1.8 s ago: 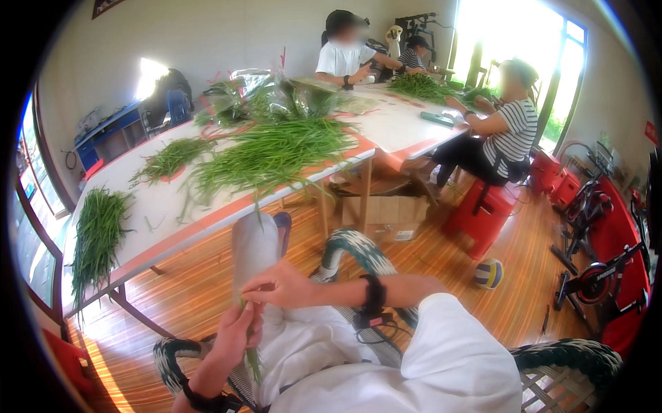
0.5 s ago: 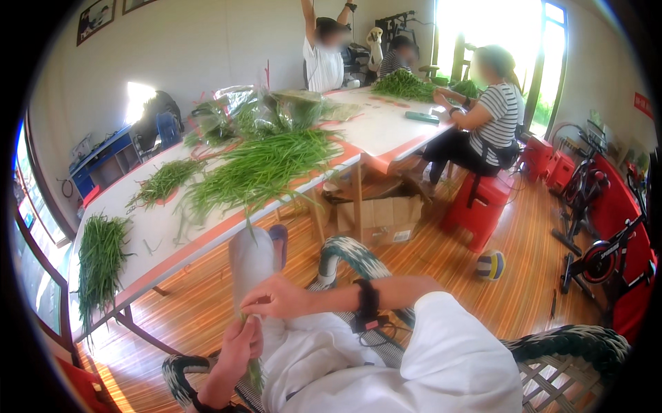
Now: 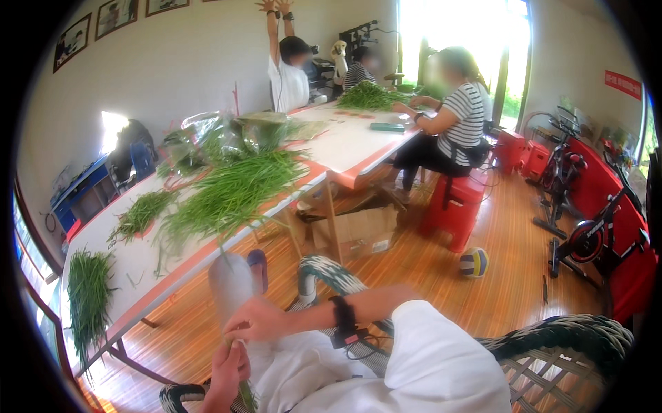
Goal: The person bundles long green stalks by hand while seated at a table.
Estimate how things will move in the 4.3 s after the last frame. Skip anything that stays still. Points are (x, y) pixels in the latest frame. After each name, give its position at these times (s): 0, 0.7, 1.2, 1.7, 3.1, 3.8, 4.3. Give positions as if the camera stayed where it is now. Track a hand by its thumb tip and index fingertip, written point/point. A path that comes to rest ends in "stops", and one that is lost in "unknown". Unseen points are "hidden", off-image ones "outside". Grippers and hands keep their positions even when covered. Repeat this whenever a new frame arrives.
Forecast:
bundle of green stalks: (243, 382) (243, 381) (245, 384) (242, 379) (246, 364) (237, 356) (230, 352)
single green stalk: hidden hidden hidden hidden hidden (211, 135) (229, 351)
left hand: (237, 343)/(242, 349) (242, 341)/(247, 351) (245, 341)/(249, 353) (243, 342)/(250, 355) (246, 331)/(254, 342) (226, 325)/(238, 335) (207, 323)/(224, 314)
right hand: (233, 336)/(231, 334) (238, 338)/(232, 333) (239, 337)/(234, 332) (237, 336)/(233, 331) (220, 192)/(221, 189) (208, 119)/(208, 117) (228, 334)/(219, 332)

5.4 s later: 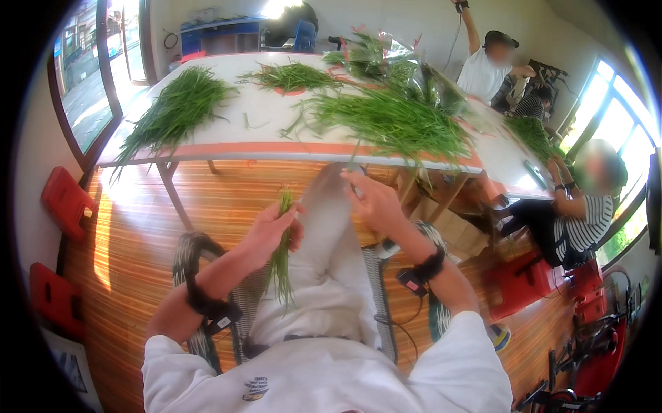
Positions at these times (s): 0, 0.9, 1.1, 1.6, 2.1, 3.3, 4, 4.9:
single green stalk: hidden hidden hidden hidden (411, 166) (308, 246) hidden hidden
left hand: (292, 209)/(301, 215) (284, 205)/(298, 200) (279, 199)/(292, 195) (277, 203)/(285, 206) (283, 206)/(290, 213) (284, 219)/(291, 222) (279, 213)/(289, 214) (279, 213)/(286, 216)
right hand: (349, 194)/(347, 177) (324, 266)/(304, 260) (320, 270)/(301, 265) (392, 165)/(398, 154) (416, 175)/(422, 180) (316, 258)/(323, 267) (304, 265)/(314, 283) (300, 274)/(318, 284)

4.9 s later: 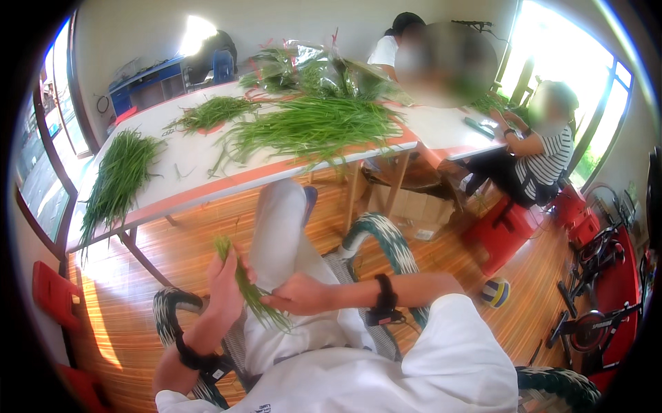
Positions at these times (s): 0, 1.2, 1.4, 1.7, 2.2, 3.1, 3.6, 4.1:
single green stalk: hidden hidden hidden (317, 127) (283, 262) (286, 227) (279, 241) (271, 256)
left hand: (230, 248)/(238, 249) (248, 243)/(254, 252) (245, 241)/(250, 252) (251, 241)/(255, 253) (264, 248)/(270, 248) (253, 244)/(255, 255) (241, 238)/(243, 247) (232, 234)/(230, 246)
right hand: (267, 299)/(289, 303) (313, 137)/(312, 134) (313, 126)/(312, 123) (316, 116)/(317, 115) (294, 249)/(289, 246) (309, 217)/(305, 216) (299, 238)/(296, 236) (290, 264)/(285, 263)

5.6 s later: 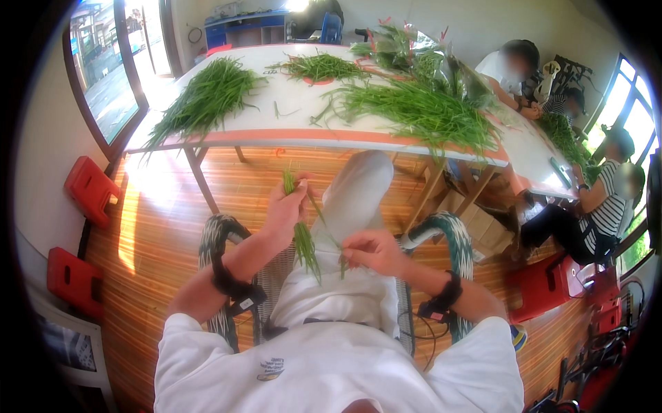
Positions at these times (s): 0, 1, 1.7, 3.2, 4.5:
bundle of green stalks: (300, 227) (319, 244) (323, 252) (296, 195) hidden
single green stalk: (329, 232) (343, 241) hidden hidden hidden
left hand: (304, 182)/(310, 176) (335, 212)/(342, 206) (333, 228)/(338, 217) (306, 164)/(314, 185) (285, 130)/(289, 118)
right hand: (347, 254)/(342, 248) (347, 243)/(344, 243) (312, 271)/(313, 268) (337, 268)/(332, 257) (390, 132)/(391, 118)

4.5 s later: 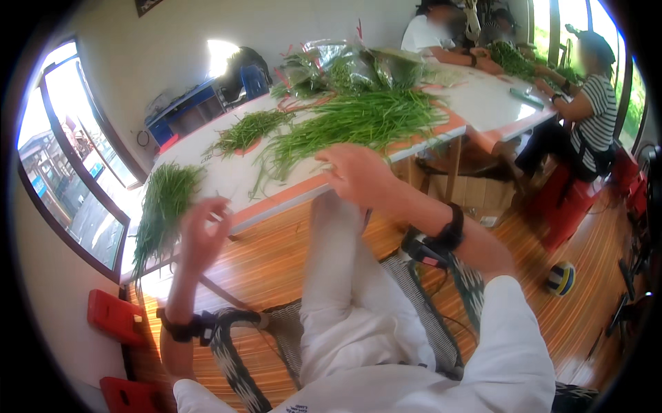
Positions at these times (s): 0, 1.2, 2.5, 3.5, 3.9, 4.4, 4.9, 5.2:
single green stalk: hidden (350, 90) (348, 233) (327, 220) (335, 247) (335, 251) (336, 258) (332, 271)
left hand: (234, 217)/(233, 205) (320, 267)/(323, 253) (343, 284)/(347, 260) (281, 236)/(287, 229) (327, 271)/(328, 264) (330, 266)/(328, 266) (322, 275)/(318, 271) (326, 285)/(322, 283)
right hand: (330, 170)/(325, 154) (344, 89)/(348, 85) (350, 226)/(339, 228) (351, 216)/(349, 219) (343, 236)/(338, 242) (344, 244)/(337, 247) (357, 253)/(354, 243) (349, 276)/(322, 249)

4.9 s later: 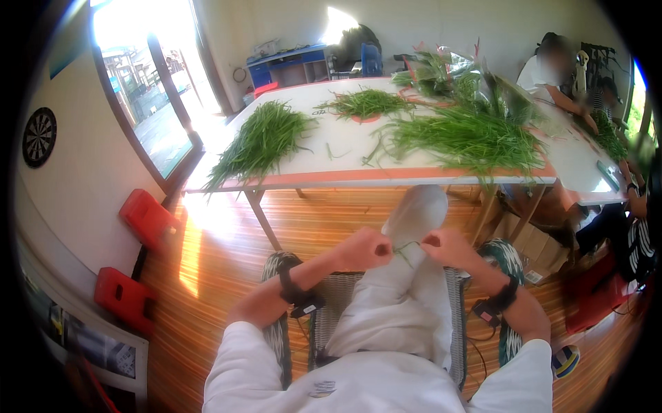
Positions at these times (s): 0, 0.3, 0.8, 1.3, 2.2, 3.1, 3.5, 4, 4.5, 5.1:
single green stalk: (405, 248) (401, 258) (404, 266) (400, 263) (408, 244) (393, 246) (375, 243) (394, 249) (378, 245) (386, 225)
single green stalk: hidden hidden hidden hidden hidden hidden hidden hidden (474, 112) (459, 74)
left hand: (388, 257)/(386, 253) (389, 269)/(386, 264) (392, 276)/(390, 272) (388, 278)/(387, 274) (399, 247)/(400, 235) (390, 227)/(411, 232) (368, 202)/(387, 207) (379, 218)/(388, 223) (392, 219)/(400, 230) (392, 215)/(399, 229)
right hand: (424, 251)/(424, 240) (412, 268)/(401, 234) (406, 276)/(398, 263) (406, 274)/(403, 272) (418, 239)/(417, 244) (401, 259)/(398, 261) (399, 265)/(395, 268) (422, 233)/(423, 229) (467, 118)/(467, 104) (469, 77)/(470, 71)

